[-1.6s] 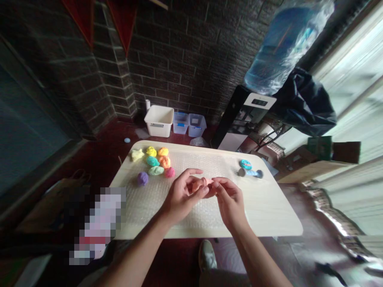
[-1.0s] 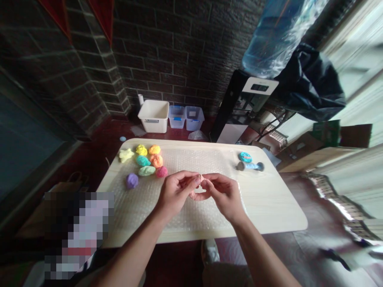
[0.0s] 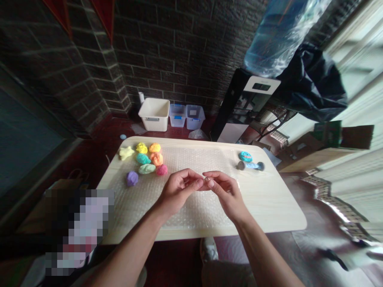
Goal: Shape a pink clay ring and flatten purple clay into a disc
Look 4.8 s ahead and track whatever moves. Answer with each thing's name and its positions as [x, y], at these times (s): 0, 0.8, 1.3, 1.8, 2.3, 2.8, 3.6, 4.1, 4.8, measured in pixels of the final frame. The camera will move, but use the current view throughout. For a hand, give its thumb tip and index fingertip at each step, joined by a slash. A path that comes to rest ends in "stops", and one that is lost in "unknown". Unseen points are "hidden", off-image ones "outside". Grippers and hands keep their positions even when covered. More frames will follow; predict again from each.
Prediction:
pink clay ring: [204, 183] [204, 186] [206, 184] [205, 184] [206, 185] [199, 186] [197, 186] stops
left hand: [205, 180]/[203, 181] [205, 186]/[202, 188] [205, 183]/[204, 181] [206, 185]/[204, 182] [205, 182]/[205, 182] [200, 182]/[197, 185] [197, 176]/[195, 182] [197, 178]/[197, 181] [198, 176]/[197, 178]
right hand: [208, 181]/[205, 177] [206, 185]/[205, 185] [209, 183]/[207, 181] [208, 183]/[206, 183] [206, 182]/[205, 181] [202, 185]/[201, 185] [199, 184]/[198, 178] [198, 183]/[196, 179] [201, 181]/[201, 179]

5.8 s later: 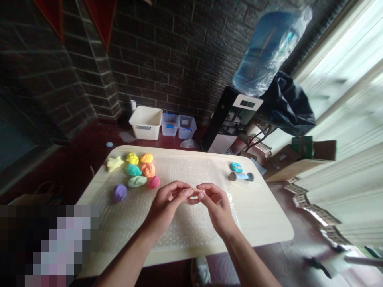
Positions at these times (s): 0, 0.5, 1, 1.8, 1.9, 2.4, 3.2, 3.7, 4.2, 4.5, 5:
left hand: [192, 189]/[194, 192] [189, 186]/[189, 189] [192, 189]/[189, 190] [194, 192]/[194, 194] [194, 194]/[194, 196] [195, 196]/[193, 187] [193, 192]/[192, 191] [193, 195]/[195, 195] [195, 192]/[193, 192] [196, 196]/[196, 197] [193, 190]/[193, 188]
right hand: [198, 193]/[198, 189] [196, 196]/[195, 184] [191, 200]/[192, 190] [196, 197]/[195, 196] [195, 199]/[195, 197] [199, 193]/[197, 189] [193, 197]/[193, 194] [197, 196]/[194, 195] [200, 194]/[199, 192] [198, 199]/[197, 197] [201, 192]/[199, 190]

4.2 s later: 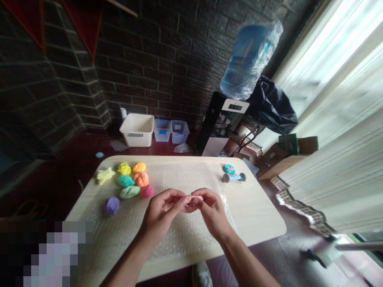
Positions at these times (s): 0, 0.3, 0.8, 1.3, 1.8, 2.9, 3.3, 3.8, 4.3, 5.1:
pink clay ring: [191, 203] [190, 208] [190, 203] [187, 207] [190, 205] [188, 213] [188, 208] [187, 212] [190, 208] [187, 210]
left hand: [189, 198]/[187, 198] [189, 202]/[190, 203] [187, 196]/[187, 194] [188, 200]/[188, 202] [190, 201]/[188, 201] [190, 204]/[190, 207] [189, 198]/[190, 196] [189, 204]/[191, 202] [190, 202]/[189, 198] [189, 200]/[189, 198]
right hand: [193, 199]/[193, 197] [191, 204]/[191, 203] [194, 198]/[192, 196] [191, 204]/[190, 201] [193, 200]/[192, 199] [192, 204]/[191, 203] [194, 199]/[192, 194] [191, 205]/[189, 204] [194, 201]/[192, 197] [190, 206]/[188, 196]

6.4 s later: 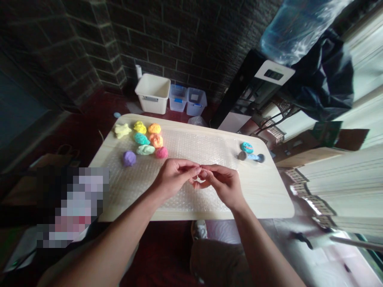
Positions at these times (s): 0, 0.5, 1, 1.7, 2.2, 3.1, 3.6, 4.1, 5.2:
pink clay ring: [200, 179] [203, 174] [206, 176] [205, 174] [205, 176] [208, 172] [205, 176] [204, 180] [205, 177]
left hand: [204, 170]/[204, 171] [205, 169]/[204, 168] [208, 169]/[208, 166] [205, 166]/[203, 165] [207, 172]/[207, 169] [207, 172]/[204, 164] [206, 172]/[207, 171] [205, 176]/[207, 176] [208, 172]/[204, 155]
right hand: [203, 174]/[200, 169] [209, 173]/[206, 168] [209, 169]/[208, 161] [209, 169]/[209, 163] [208, 172]/[206, 165] [211, 168]/[211, 162] [211, 171]/[207, 168] [206, 176]/[204, 176] [210, 170]/[206, 170]

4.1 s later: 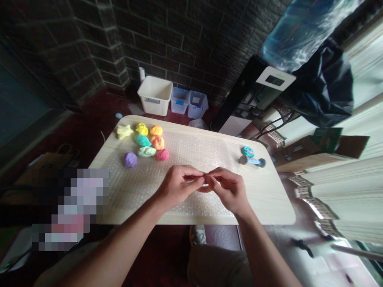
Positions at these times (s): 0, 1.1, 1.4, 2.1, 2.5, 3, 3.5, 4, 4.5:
pink clay ring: [205, 183] [207, 180] [209, 176] [204, 171] [194, 173] [172, 163] [155, 163] [151, 160] [173, 153]
small purple clay piece with pale green tip: hidden hidden hidden hidden hidden hidden [177, 174] [186, 157] [187, 157]
left hand: [207, 180]/[208, 180] [210, 175]/[205, 159] [211, 173]/[210, 171] [204, 162]/[205, 165] [190, 151]/[204, 159] [169, 146]/[176, 151] [149, 143]/[160, 152] [142, 146]/[156, 147] [170, 139]/[180, 147]
right hand: [208, 180]/[206, 180] [212, 174]/[208, 174] [215, 170]/[214, 166] [205, 175]/[205, 168] [200, 173]/[202, 169] [216, 164]/[215, 164] [180, 175]/[174, 167] [185, 162]/[186, 160] [189, 164]/[189, 160]

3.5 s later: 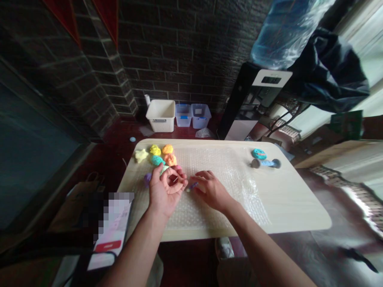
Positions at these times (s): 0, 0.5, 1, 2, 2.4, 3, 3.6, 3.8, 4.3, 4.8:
pink clay ring: [171, 181] [168, 179] [186, 171] [201, 169] stops
small purple clay piece with pale green tip: [192, 187] [198, 171] [199, 172] [205, 176] [205, 177] [205, 179] [205, 175] [205, 177] stops
left hand: [164, 163]/[175, 170] [159, 168]/[171, 167] [181, 158]/[191, 163] [201, 168]/[208, 164] [203, 169]/[210, 165] [202, 169]/[208, 164] [200, 170]/[208, 165] [202, 170]/[208, 165] [204, 172]/[210, 165] [201, 169]/[209, 165]
right hand: [195, 188]/[188, 181] [198, 175]/[198, 173] [201, 178]/[201, 174] [206, 178]/[204, 174] [206, 178]/[202, 177] [206, 183]/[201, 177] [206, 179]/[204, 174] [206, 182]/[203, 175] [204, 183]/[200, 180] [203, 184]/[202, 174]

